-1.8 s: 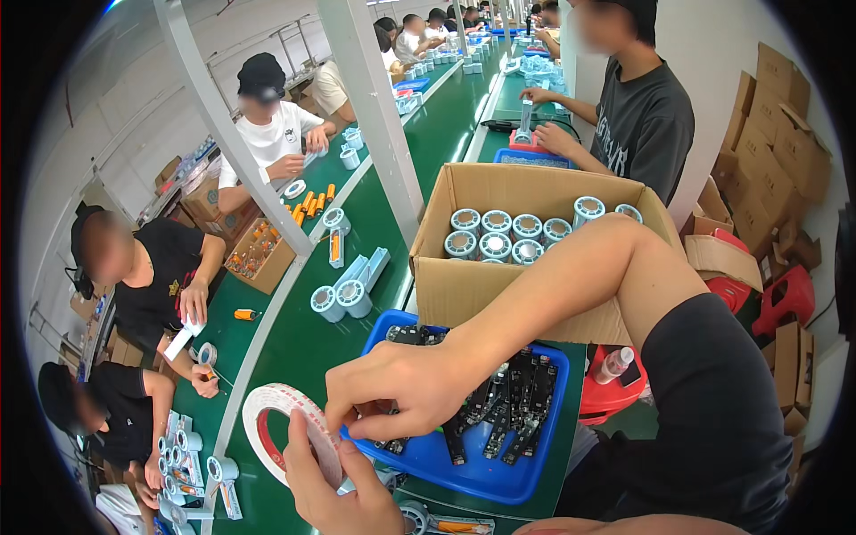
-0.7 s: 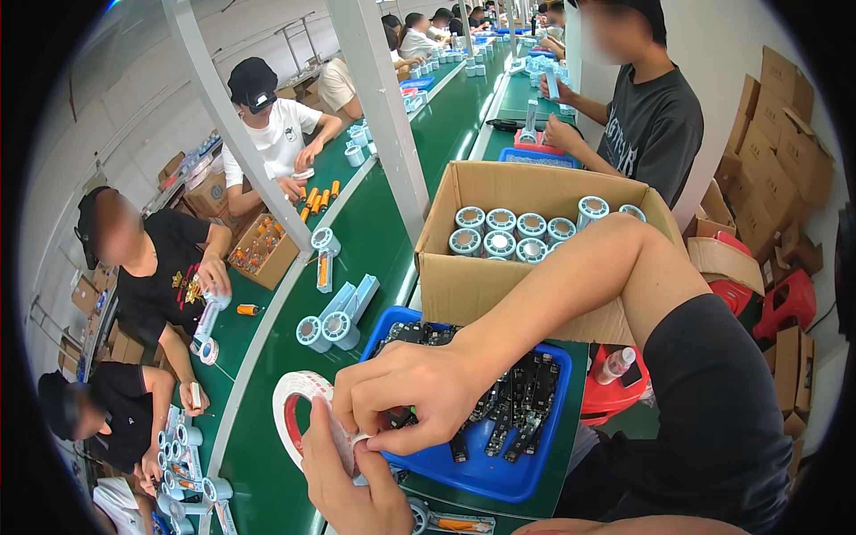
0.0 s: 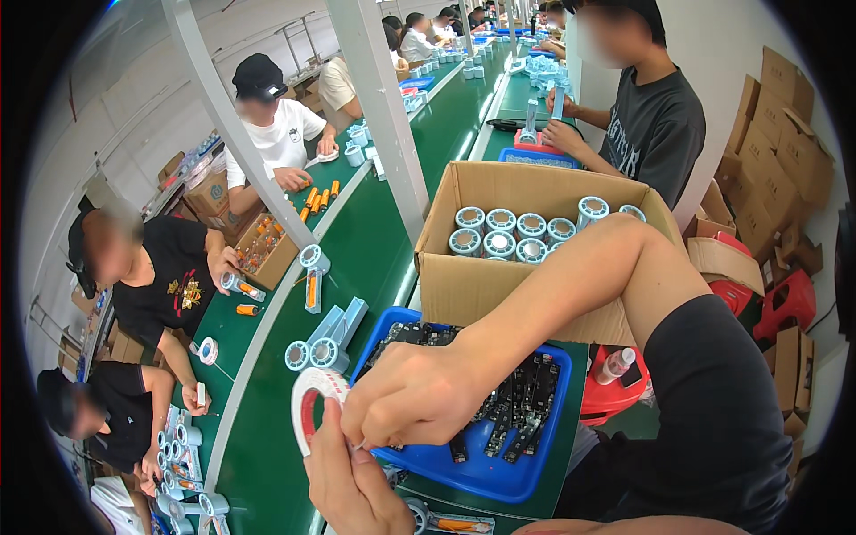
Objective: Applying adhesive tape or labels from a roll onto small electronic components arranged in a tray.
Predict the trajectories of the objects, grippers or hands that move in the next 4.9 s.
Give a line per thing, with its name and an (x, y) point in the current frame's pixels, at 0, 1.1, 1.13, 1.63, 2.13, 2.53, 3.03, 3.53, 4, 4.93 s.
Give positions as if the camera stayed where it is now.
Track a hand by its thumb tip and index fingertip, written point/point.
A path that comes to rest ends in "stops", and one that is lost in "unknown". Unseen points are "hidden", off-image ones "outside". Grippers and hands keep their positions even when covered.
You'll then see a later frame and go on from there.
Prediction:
white double-sided tape roll with red print: (325, 417) (232, 395) (232, 396) (242, 429) (225, 448) (209, 492) outside outside outside (198, 481)
left hand: (356, 448)/(331, 407) (242, 438)/(207, 399) (245, 439)/(209, 400) (255, 466)/(217, 427) (246, 490)/(208, 452) (220, 530)/(179, 496) unknown
right hand: (377, 443)/(386, 437) (403, 389)/(392, 390) (403, 391)/(393, 393) (396, 422)/(377, 422) (383, 433)/(363, 432) (370, 434)/(347, 432) (283, 380)/(271, 367) (272, 407)/(265, 394) (270, 407)/(262, 398) (219, 471)/(203, 471)

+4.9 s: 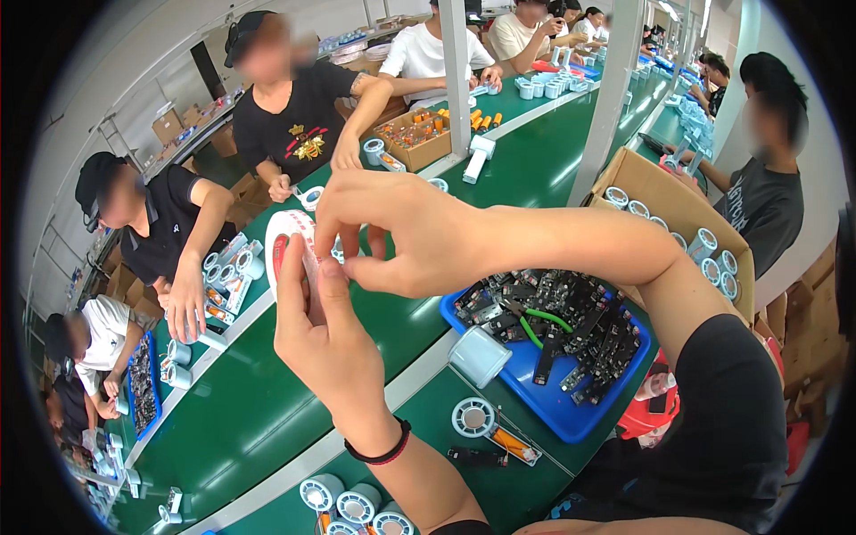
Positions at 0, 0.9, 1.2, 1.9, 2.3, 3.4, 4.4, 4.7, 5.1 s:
white double-sided tape roll with red print: (294, 265) (242, 318) (247, 312) (262, 304) (293, 249) (244, 278) (254, 289) (277, 262) (301, 254)
light blue handheld fan housing: (477, 158) (477, 158) (477, 158) (442, 186) (379, 256) stops
left hand: (321, 260)/(299, 237) (210, 358)/(200, 308) (217, 351)/(205, 299) (232, 335)/(221, 286) (305, 267)/(285, 237) (260, 298)/(239, 265) (248, 298)/(228, 263) (285, 276)/(267, 242) (338, 262)/(311, 224)
right hand: (346, 260)/(327, 249) (412, 255)/(396, 241) (405, 266)/(387, 250) (443, 204)/(429, 197) (376, 223)/(353, 185) (352, 246)/(363, 205) (381, 240)/(378, 226) (349, 230)/(342, 209) (359, 267)/(344, 244)

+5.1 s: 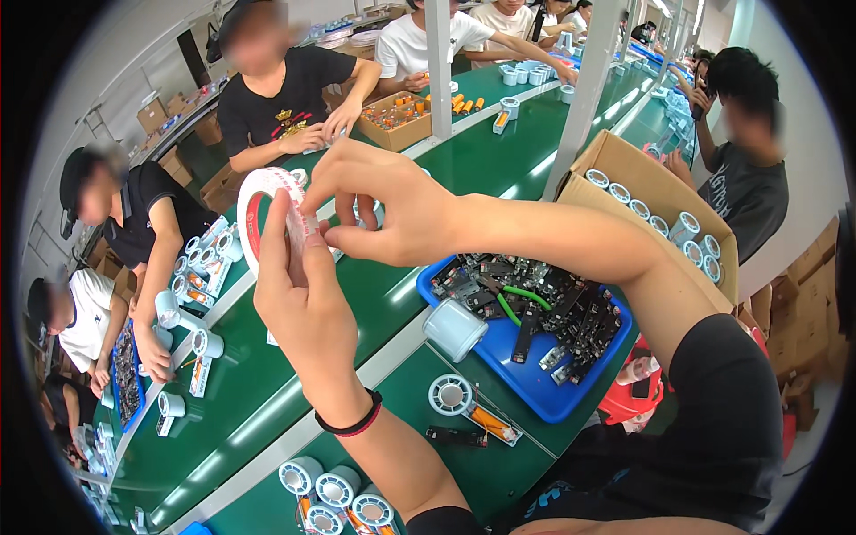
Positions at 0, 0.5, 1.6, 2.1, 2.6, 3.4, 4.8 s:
white double-sided tape roll with red print: (274, 223) (307, 211) (284, 229) (297, 230) (298, 233) (326, 235) hidden
left hand: (310, 230)/(285, 194) (318, 239)/(306, 196) (281, 251)/(266, 205) (282, 253)/(273, 210) (309, 232)/(298, 207) (326, 245)/(329, 218) unknown
right hand: (331, 236)/(316, 212) (346, 244)/(345, 213) (402, 261)/(384, 249) (372, 248)/(363, 241) (325, 221)/(302, 201) (339, 245)/(339, 213) (397, 179)/(393, 166)

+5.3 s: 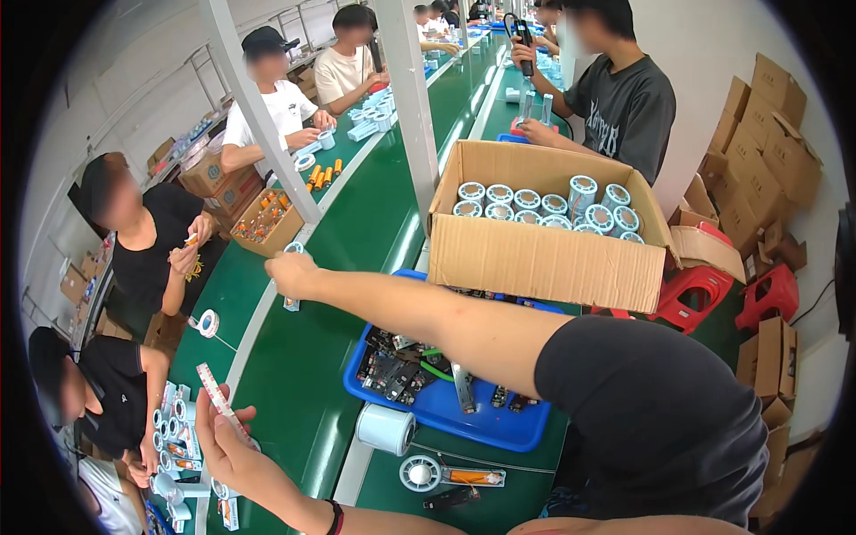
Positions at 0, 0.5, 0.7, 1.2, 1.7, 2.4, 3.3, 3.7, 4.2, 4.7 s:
white double-sided tape roll with red print: (223, 405) (256, 376) (284, 355) (324, 357) (315, 361) (328, 368) (333, 376) stops
left hand: (215, 418)/(203, 387) (248, 388)/(240, 359) (280, 365)/(271, 342) (336, 359)/(317, 345) outside outside outside outside/(552, 531) outside/(530, 524) outside/(468, 531)
right hand: (280, 285)/(276, 277) (371, 363)/(364, 357) (350, 356)/(336, 346) (349, 342)/(318, 320) (339, 336)/(318, 312) (348, 342)/(324, 326) (352, 350)/(325, 336) (355, 353)/(326, 339) (356, 356)/(328, 343) (354, 351)/(323, 338)

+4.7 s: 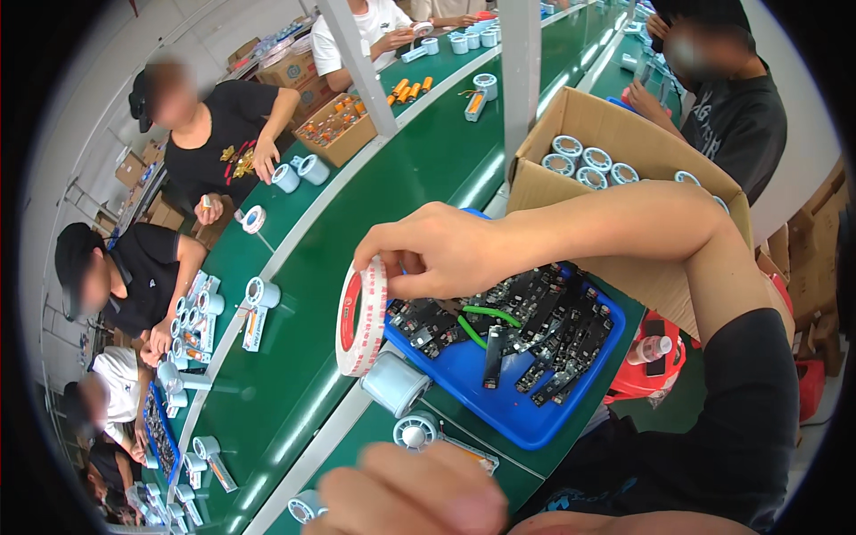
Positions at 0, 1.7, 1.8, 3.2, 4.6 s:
white double-sided tape roll with red print: (361, 316) (350, 297) (352, 297) (168, 403) (172, 403)
left hand: outside (376, 326)/(369, 315) (376, 329)/(369, 317) (161, 419)/(169, 378) (162, 419)/(171, 381)
right hand: (395, 290)/(364, 267) (404, 328)/(411, 321) (405, 331)/(415, 326) (323, 281)/(314, 268) (325, 325)/(311, 321)

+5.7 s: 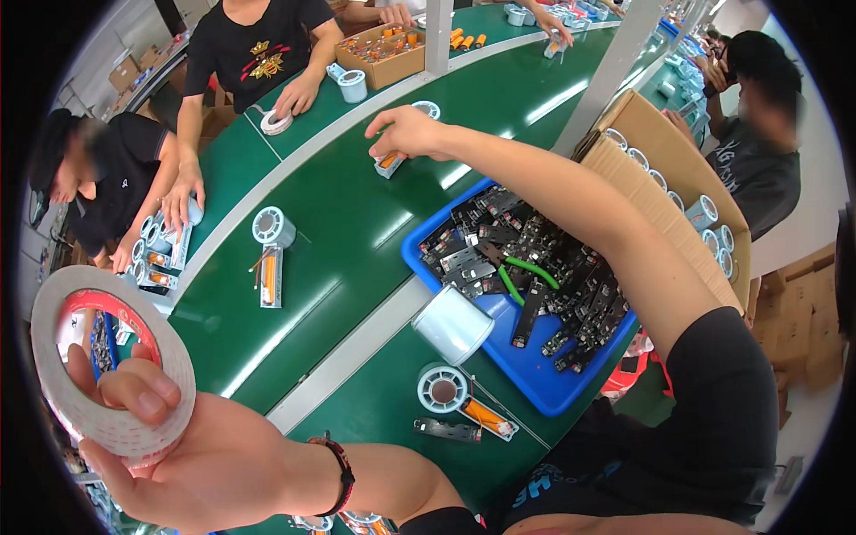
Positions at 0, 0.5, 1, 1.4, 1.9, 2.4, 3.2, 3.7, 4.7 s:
white double-sided tape roll with red print: (114, 364) (123, 350) (212, 239) (329, 192) (478, 198) (477, 209) (481, 210) (491, 221) (399, 222)
left hand: (90, 440)/(75, 345) (99, 445)/(84, 323) (246, 277)/(241, 186) (396, 191)/(372, 173) (525, 243)/(501, 213) (521, 273)/(495, 200) (528, 266)/(510, 202) (529, 267)/(510, 224) (426, 260)/(385, 238)
right hand: (374, 154)/(370, 141) (374, 172)/(368, 153) (369, 166)/(365, 151) (352, 176)/(348, 163) (540, 234)/(545, 209) (551, 295)/(561, 262) (546, 260)/(565, 251) (555, 256)/(582, 253) (551, 264)/(561, 264)

